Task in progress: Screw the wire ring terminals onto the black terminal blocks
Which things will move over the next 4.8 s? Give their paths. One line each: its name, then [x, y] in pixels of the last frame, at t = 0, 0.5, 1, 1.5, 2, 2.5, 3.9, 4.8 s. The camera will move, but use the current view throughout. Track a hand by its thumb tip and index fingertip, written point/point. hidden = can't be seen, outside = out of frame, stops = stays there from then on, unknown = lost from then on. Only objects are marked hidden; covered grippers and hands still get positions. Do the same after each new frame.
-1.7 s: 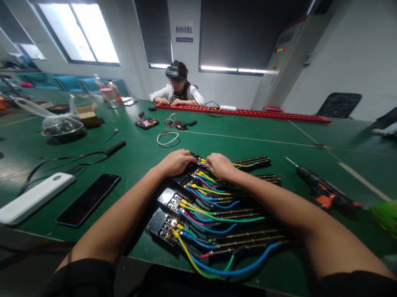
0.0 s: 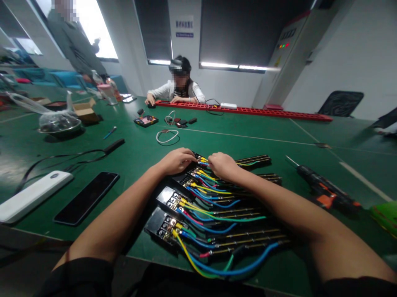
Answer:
left hand: [191, 161]/[198, 162] [190, 161]/[198, 162] [190, 161]/[199, 163] [190, 162]/[199, 163] [192, 164]/[201, 164] [192, 163]/[200, 164] [192, 163]/[199, 161] [168, 224]/[180, 182]
right hand: [209, 163]/[211, 164] [208, 163]/[210, 164] [209, 164]/[211, 165] [211, 165]/[213, 166] [213, 164]/[216, 166] [232, 158]/[236, 162] [247, 165]/[245, 165] [288, 245]/[281, 206]

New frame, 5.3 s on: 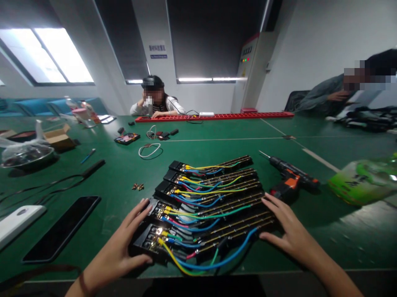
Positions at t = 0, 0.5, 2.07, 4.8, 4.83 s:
left hand: [152, 254]/[150, 207] [153, 247]/[153, 207] [154, 251]/[152, 209] [137, 235]/[140, 204] [137, 236]/[140, 204]

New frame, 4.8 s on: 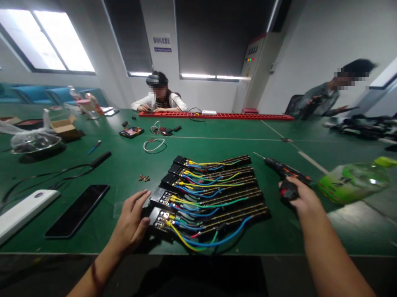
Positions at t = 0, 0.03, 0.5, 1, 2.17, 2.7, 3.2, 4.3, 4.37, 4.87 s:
black and orange cordless screwdriver: [287, 172] [287, 172] [299, 159] [296, 170] hidden [233, 223] [222, 195] [193, 237] [191, 239] [185, 244]
left hand: [148, 219]/[150, 193] [148, 219]/[150, 193] [145, 211]/[145, 189] [146, 211]/[142, 190] [159, 234]/[160, 208] [156, 234]/[160, 222] [155, 235]/[161, 229] stops
right hand: [285, 179]/[289, 178] [286, 179]/[287, 178] [297, 176]/[291, 170] [304, 173]/[286, 172] unknown

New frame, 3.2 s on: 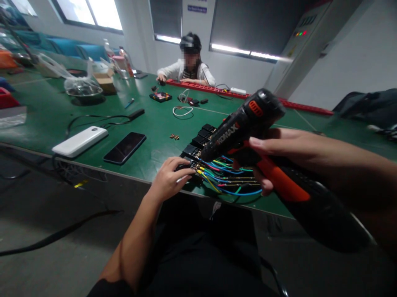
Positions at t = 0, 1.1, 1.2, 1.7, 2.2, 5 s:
black and orange cordless screwdriver: [264, 148] [260, 150] [259, 151] [258, 149] [260, 149] [244, 146]
right hand: [279, 130]/[271, 122] [239, 149]/[227, 147] [239, 149]/[227, 147] [237, 146]/[227, 152] [239, 143]/[238, 150] [215, 132]/[211, 151]

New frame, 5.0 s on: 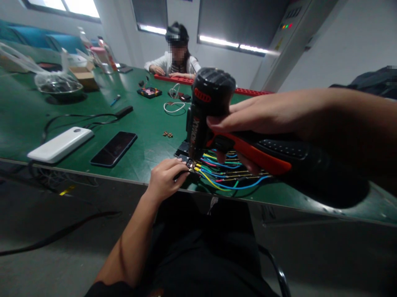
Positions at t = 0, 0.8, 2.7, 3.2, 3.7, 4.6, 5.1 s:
left hand: [187, 173]/[188, 169] [187, 171]/[188, 169] [187, 173]/[189, 167] [183, 170]/[186, 167] [182, 169]/[185, 166] [183, 167]/[182, 161] [189, 168]/[186, 161]
right hand: [209, 126]/[206, 146] [209, 124]/[201, 139] [213, 122]/[198, 141] [213, 120]/[215, 143] [213, 123]/[205, 141] [210, 124]/[210, 143] [207, 131]/[198, 149]

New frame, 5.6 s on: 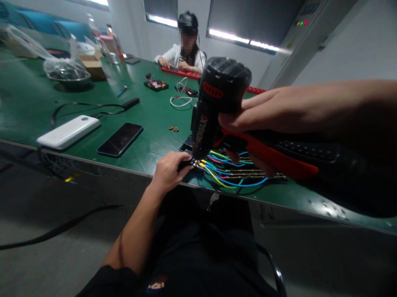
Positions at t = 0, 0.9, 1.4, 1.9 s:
right hand: [224, 123]/[214, 140] [222, 126]/[211, 146] [217, 120]/[204, 144] [219, 116]/[197, 136]

